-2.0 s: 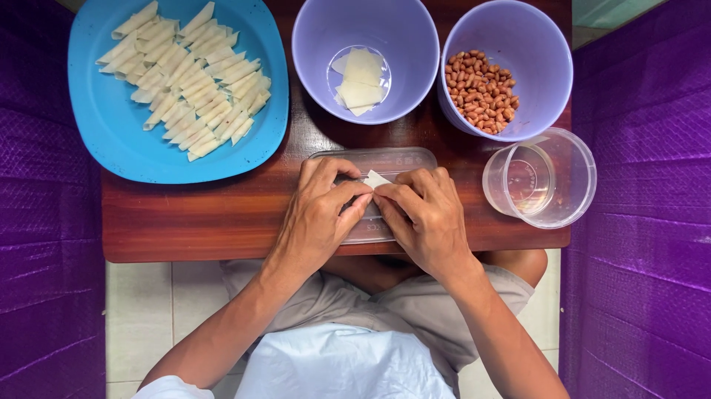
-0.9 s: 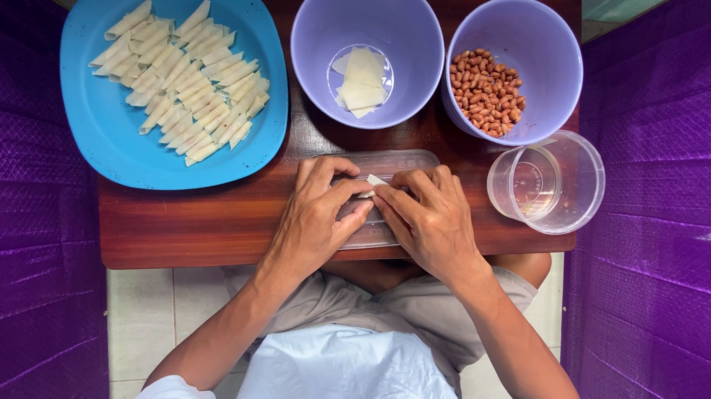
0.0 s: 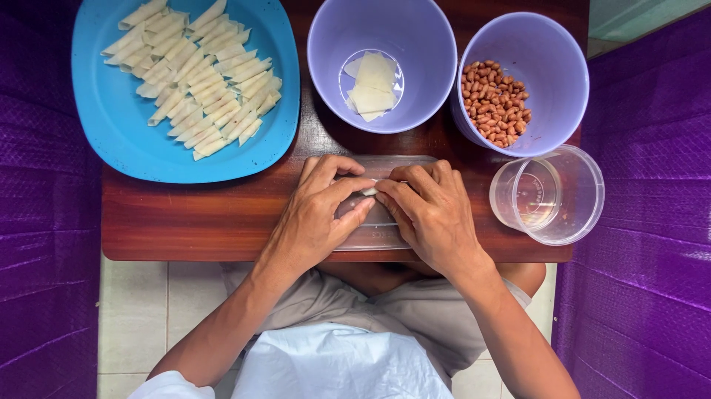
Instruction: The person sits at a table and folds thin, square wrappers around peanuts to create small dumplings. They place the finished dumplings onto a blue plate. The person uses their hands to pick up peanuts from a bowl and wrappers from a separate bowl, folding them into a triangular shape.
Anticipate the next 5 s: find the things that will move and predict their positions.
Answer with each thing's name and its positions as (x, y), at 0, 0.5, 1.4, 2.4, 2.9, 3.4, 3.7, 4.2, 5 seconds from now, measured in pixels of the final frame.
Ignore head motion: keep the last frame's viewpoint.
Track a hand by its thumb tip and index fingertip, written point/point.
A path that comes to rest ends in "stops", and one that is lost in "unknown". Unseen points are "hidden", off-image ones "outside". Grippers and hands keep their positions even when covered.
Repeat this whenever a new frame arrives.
rolled white wrapper dumpling: (370, 188) (402, 207) (399, 205) (516, 214) (518, 231) (490, 241) (486, 243) (496, 238) (453, 243)
left hand: (372, 203)/(374, 186) (392, 202)/(406, 189) (399, 209)/(395, 200) (507, 209)/(501, 207) (505, 227)/(500, 224) (485, 239)/(478, 233) (478, 239)/(475, 232) (477, 235)/(473, 224) (458, 266)/(450, 226)
right hand: (385, 191)/(380, 188) (408, 202)/(396, 204) (407, 195)/(393, 194) (509, 219)/(513, 214) (540, 224)/(544, 220) (493, 231)/(507, 219) (486, 232)/(502, 224) (496, 236)/(514, 230) (448, 247)/(461, 199)

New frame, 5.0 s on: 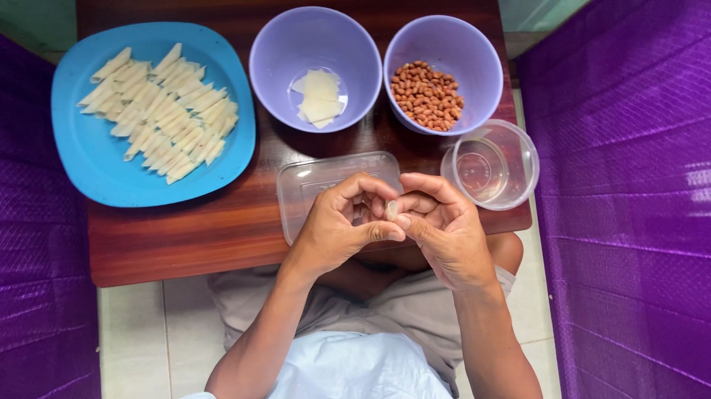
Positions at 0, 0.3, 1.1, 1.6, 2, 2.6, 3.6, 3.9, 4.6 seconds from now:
rolled white wrapper dumpling: (393, 209) (359, 222) (223, 180) (126, 97) (148, 52) (159, 58) stops
left hand: (404, 232)/(394, 199) (353, 205)/(354, 194) (224, 212)/(213, 176) (97, 115)/(95, 94) (143, 61)/(146, 54) (158, 67)/(164, 70) (153, 54)/(161, 52) (293, 185)/(298, 170) (308, 207)/(325, 191)
right hand: (399, 220)/(404, 176) (368, 223)/(373, 170) (219, 185)/(231, 133) (161, 92)/(131, 70) (167, 47)/(160, 43) (168, 48)/(159, 46) (213, 82)/(193, 73) (308, 185)/(297, 181) (323, 209)/(320, 210)

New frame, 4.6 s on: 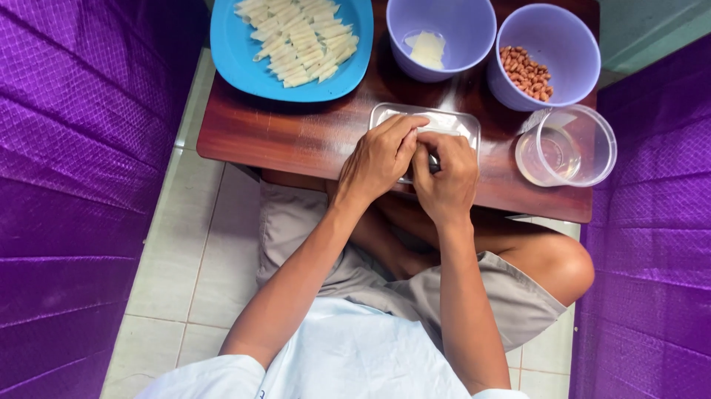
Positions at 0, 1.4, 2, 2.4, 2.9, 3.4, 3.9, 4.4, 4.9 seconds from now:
left hand: (411, 129)/(430, 121) (408, 128)/(422, 122) (424, 84)/(433, 45) (453, 73)/(464, 41) (507, 68)/(508, 61) (508, 64)/(507, 59) (517, 12)/(525, 7) (513, 27)/(520, 27) outside
right hand: (419, 140)/(418, 138) (423, 131)/(421, 126) (447, 134)/(445, 126) (496, 119)/(494, 108) (507, 92)/(506, 74) (520, 86)/(520, 54) (532, 68)/(519, 60) (522, 67)/(519, 52) (562, 41)/(545, 9)

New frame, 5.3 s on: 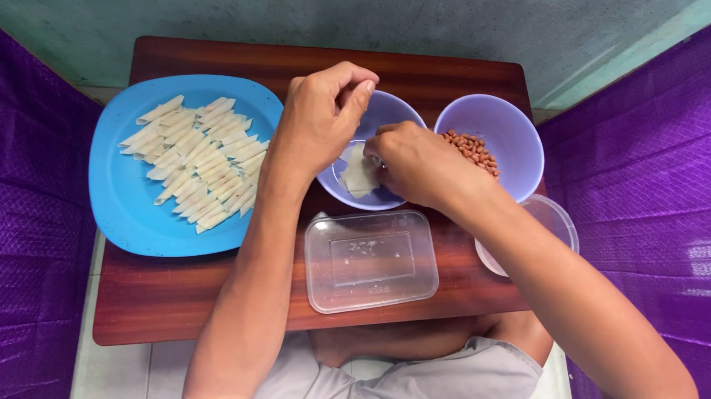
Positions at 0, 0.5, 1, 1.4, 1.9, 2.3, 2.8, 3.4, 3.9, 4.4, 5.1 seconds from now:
thin square white wrapper: (362, 161) (358, 163) (364, 154) (386, 139) (410, 215) (383, 289) (379, 267) (386, 271) (388, 268) (388, 272) (380, 266)
left hand: (369, 84)/(376, 90) (369, 89)/(376, 92) (371, 84)/(382, 85) (400, 120)/(397, 105) (415, 191)/(428, 188) (400, 283)/(400, 257) (367, 280)/(368, 261) (384, 272)/(381, 237) (381, 269)/(382, 258) (392, 247)/(393, 223) (377, 279)/(375, 264)
right hand: (386, 170)/(383, 171) (378, 163)/(385, 168) (381, 149)/(385, 151) (399, 130)/(396, 134) (431, 202)/(431, 189) (404, 278)/(405, 268) (411, 267)/(404, 263) (423, 265)/(416, 263) (423, 270)/(415, 269) (418, 268)/(411, 267) (392, 276)/(390, 269)

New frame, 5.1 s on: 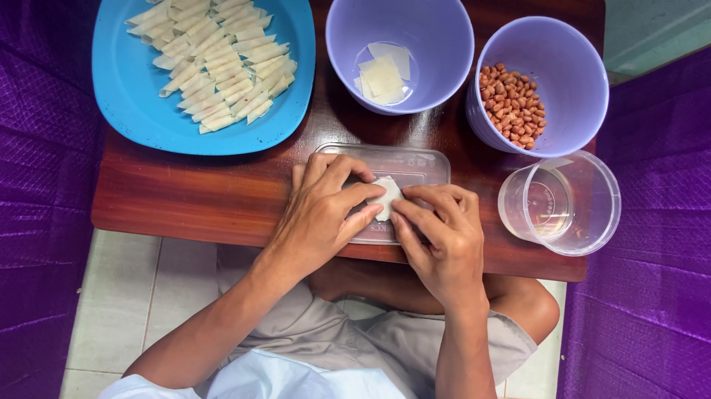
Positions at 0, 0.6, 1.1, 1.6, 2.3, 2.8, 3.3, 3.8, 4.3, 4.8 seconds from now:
left hand: (380, 211)/(380, 196) (386, 228)/(395, 181) (376, 222)/(385, 177) (342, 230)/(383, 203) (407, 190)/(435, 181) (474, 130)/(484, 130) (470, 130)/(483, 133) (473, 127)/(487, 131) (473, 128)/(488, 132) (510, 129)/(512, 120)
right hand: (396, 211)/(395, 203) (401, 213)/(394, 208) (409, 213)/(401, 206) (422, 208)/(415, 202) (445, 216)/(436, 209) (481, 134)/(478, 96) (582, 82)/(561, 81) (545, 122)/(539, 119) (516, 112)/(524, 111) (515, 196)/(505, 187)

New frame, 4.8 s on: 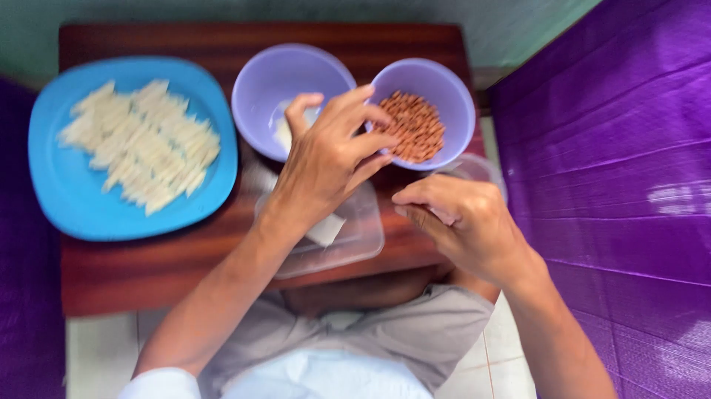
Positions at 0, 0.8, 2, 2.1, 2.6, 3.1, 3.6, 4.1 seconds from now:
left hand: (391, 156)/(391, 148) (316, 248)/(318, 244) (323, 245)/(318, 242) (323, 244)/(318, 243) (318, 246)/(317, 234) (318, 244)/(316, 234) (316, 238)/(315, 236) (317, 238)/(316, 235)
right hand: (407, 205)/(396, 201) (336, 240)/(328, 237) (339, 243)/(332, 244) (339, 248)/(330, 248) (330, 243)/(324, 241) (328, 240)/(326, 234) (326, 234)/(327, 233) (326, 234)/(326, 232)

